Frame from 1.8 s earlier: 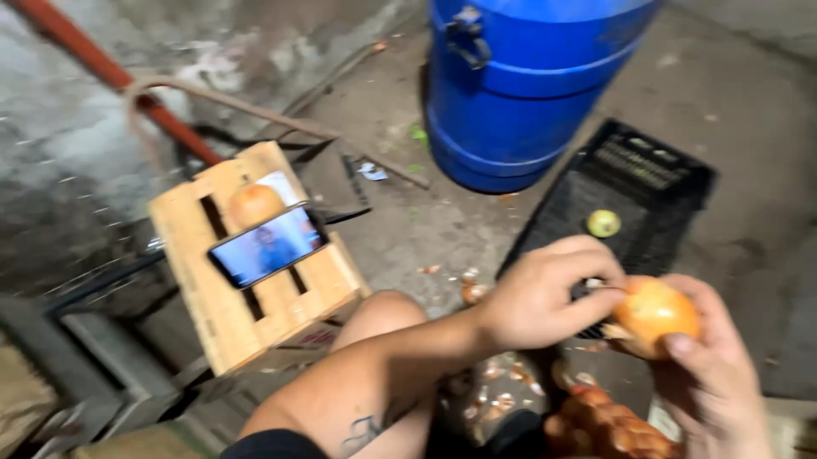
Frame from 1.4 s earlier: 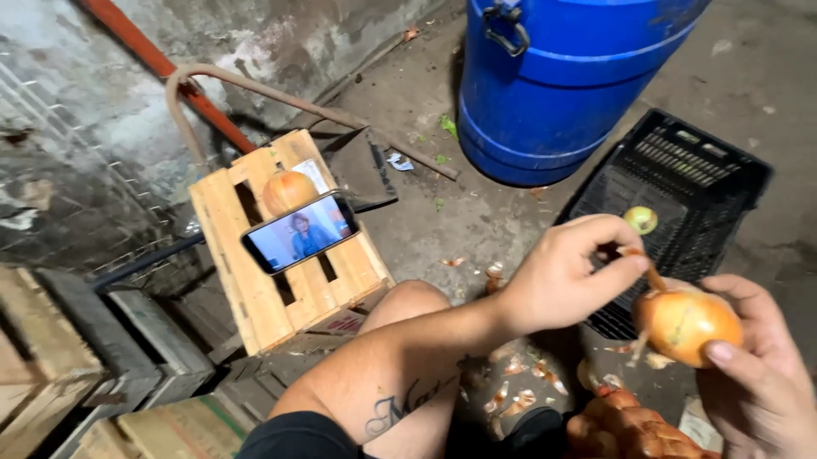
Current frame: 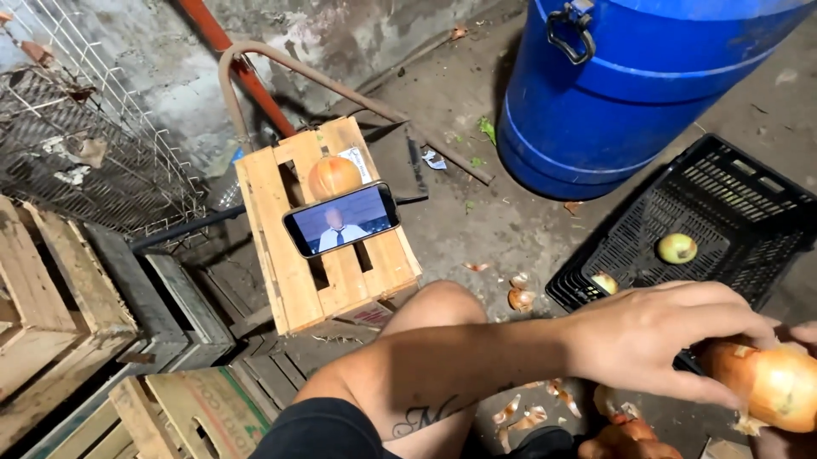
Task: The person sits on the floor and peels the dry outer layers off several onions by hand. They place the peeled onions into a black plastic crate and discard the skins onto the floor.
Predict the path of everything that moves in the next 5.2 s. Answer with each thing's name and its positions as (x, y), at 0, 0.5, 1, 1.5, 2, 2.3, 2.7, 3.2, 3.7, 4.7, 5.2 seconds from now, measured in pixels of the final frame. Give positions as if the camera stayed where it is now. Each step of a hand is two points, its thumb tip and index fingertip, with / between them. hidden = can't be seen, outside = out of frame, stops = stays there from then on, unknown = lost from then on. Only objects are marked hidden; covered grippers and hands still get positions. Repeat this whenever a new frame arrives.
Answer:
large golden onion: (770, 385) (764, 395) (766, 390) (761, 387) (776, 380) (775, 377) (759, 373) (763, 375) (775, 365) (749, 352) (781, 361)
left hand: (733, 401)/(774, 346) (727, 423)/(760, 360) (735, 403)/(749, 355) (727, 362)/(724, 362) (735, 363)/(730, 362) (744, 379)/(728, 379) (730, 371)/(784, 345) (731, 360)/(738, 371) (743, 385)/(762, 366) (708, 354)/(704, 337) (699, 331)/(703, 316)

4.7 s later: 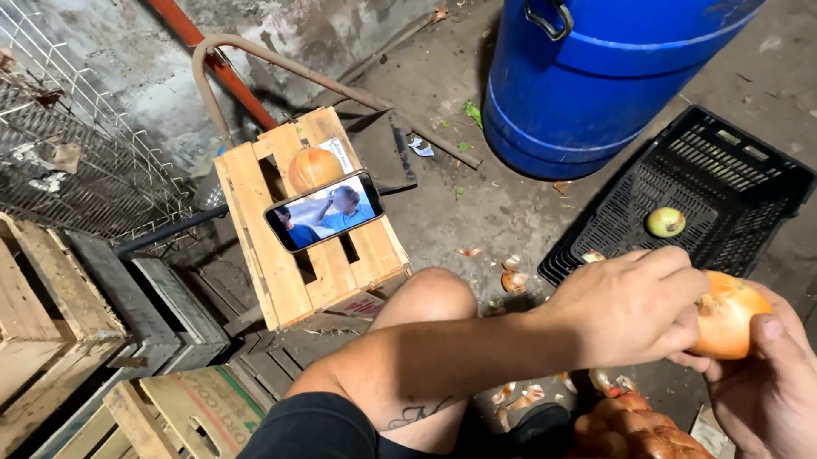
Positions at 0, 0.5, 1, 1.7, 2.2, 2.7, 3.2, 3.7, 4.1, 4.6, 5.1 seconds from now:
large golden onion: (728, 316) (758, 323) (735, 322) (722, 316) (723, 312) (735, 321) (745, 328) (750, 326) (746, 325) (732, 324) (775, 330)
left hand: (685, 321)/(681, 304) (675, 299)/(680, 283) (708, 327)/(743, 304) (691, 324)/(696, 302) (686, 303)/(690, 299) (689, 325)/(678, 311) (694, 305)/(689, 299) (706, 312)/(705, 309) (706, 312)/(705, 309) (688, 281)/(683, 283) (657, 291)/(651, 300)
right hand: (765, 322)/(727, 286) outside/(740, 289) (801, 315)/(729, 289) (775, 307)/(723, 290) (767, 312)/(737, 288) (777, 334)/(736, 296) (795, 340)/(737, 296) (805, 337)/(752, 288) (781, 337)/(751, 296) (780, 337)/(744, 288) outside/(765, 281)

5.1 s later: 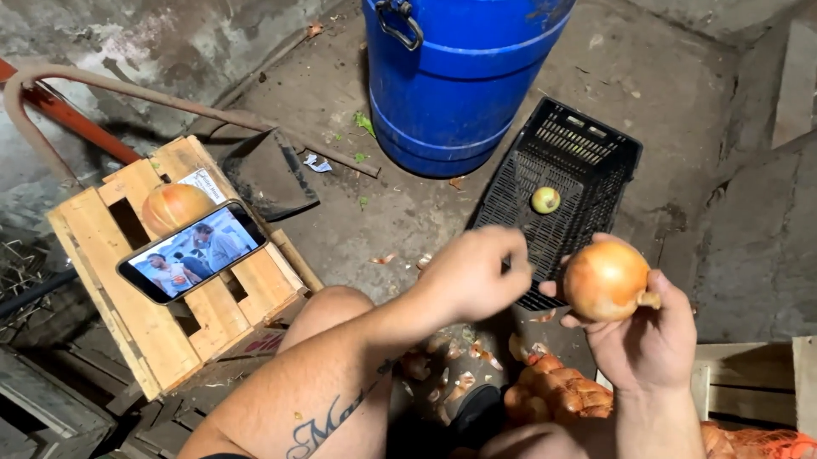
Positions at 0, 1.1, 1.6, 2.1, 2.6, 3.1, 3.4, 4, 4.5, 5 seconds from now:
large golden onion: (606, 280) (576, 270) (582, 270) (580, 272) (576, 272) (576, 270) (613, 273) (625, 287) (619, 286) (614, 293)
left hand: (522, 267)/(521, 275) (560, 308)/(567, 284) (540, 283)/(537, 275) (536, 279)/(533, 278) (532, 273)/(529, 280) (531, 263)/(531, 272) (520, 251)/(519, 263) (528, 277)/(536, 290) (565, 321)/(546, 307) (563, 315)/(567, 314)
right hand: (648, 276)/(595, 241) (611, 267)/(584, 249) (594, 282)/(588, 248) (598, 289)/(592, 246) (609, 279)/(585, 246) (626, 270)/(581, 247) (663, 259)/(597, 248) (659, 264)/(593, 252) (645, 268)/(595, 255) (623, 280)/(586, 255)

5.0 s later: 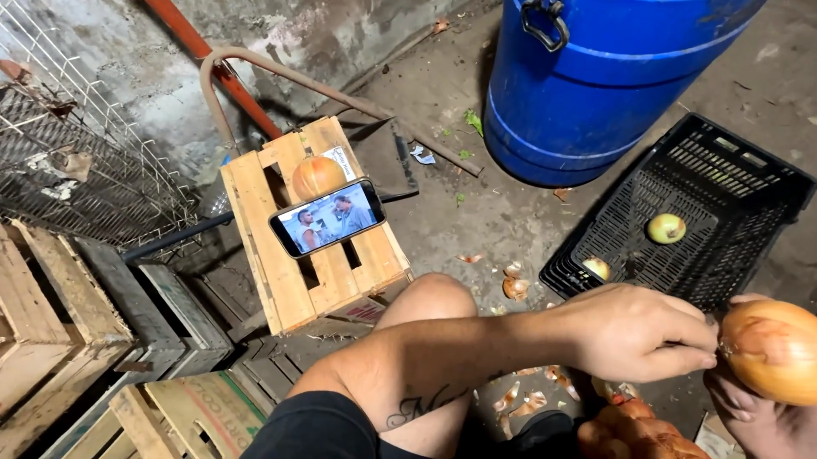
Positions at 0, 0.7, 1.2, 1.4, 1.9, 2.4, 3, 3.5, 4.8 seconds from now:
large golden onion: (772, 351) (747, 323) (729, 315) (727, 316) (725, 318) (719, 316) (716, 318) (736, 326) (765, 328)
left hand: (705, 359)/(706, 360) (687, 287)/(706, 268) (688, 312)/(707, 248) (682, 312)/(704, 252) (669, 308)/(703, 248) (662, 306)/(700, 243) (672, 310)/(705, 241) (682, 306)/(686, 297) (704, 321)/(697, 308)
right hand: (790, 338)/(739, 300) (814, 347)/(786, 286) (755, 342)/(774, 288) (754, 339)/(771, 286) (757, 339)/(760, 283) (759, 341)/(764, 285) (756, 342)/(756, 286) (795, 351)/(775, 290) outside/(756, 310)

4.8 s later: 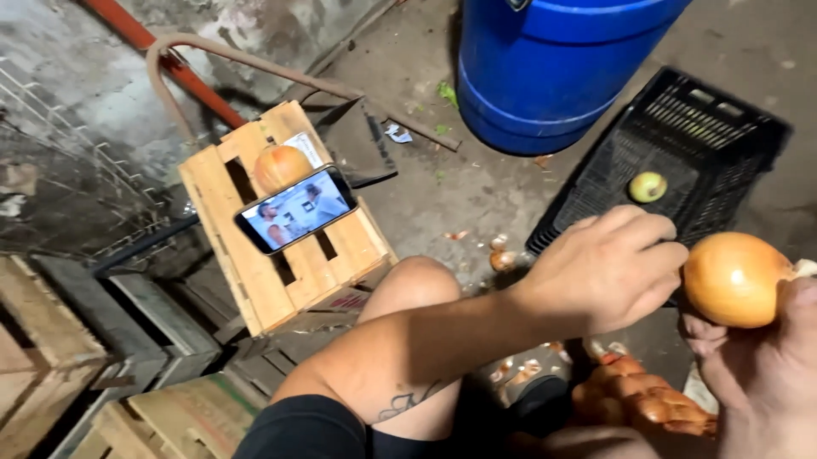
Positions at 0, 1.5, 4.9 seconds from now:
large golden onion: (738, 279) (688, 307) (636, 195)
left hand: (677, 280)/(670, 267) (664, 246)/(678, 264) (722, 429)/(797, 365)
right hand: (805, 285)/(729, 262) (611, 314)/(667, 236) unknown

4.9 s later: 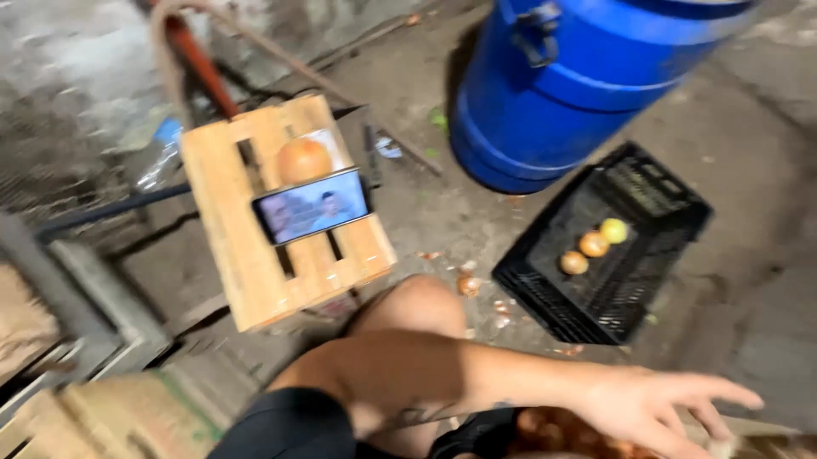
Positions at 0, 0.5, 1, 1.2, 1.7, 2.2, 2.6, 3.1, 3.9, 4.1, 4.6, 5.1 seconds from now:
small golden onion: hidden (665, 317) (673, 341) (657, 345) (644, 351) (647, 345) (639, 354) (639, 353) (652, 346) (651, 344) (661, 339) (665, 336)
left hand: (702, 456)/(754, 406) (666, 350)/(685, 294) (640, 359)/(705, 321) (639, 364)/(695, 321) (618, 360)/(675, 332) (625, 360)/(678, 321) (618, 369)/(671, 337) (614, 366)/(671, 334) (626, 361)/(669, 332) (629, 364)/(664, 331) (667, 379)/(659, 316) (666, 378)/(659, 309)

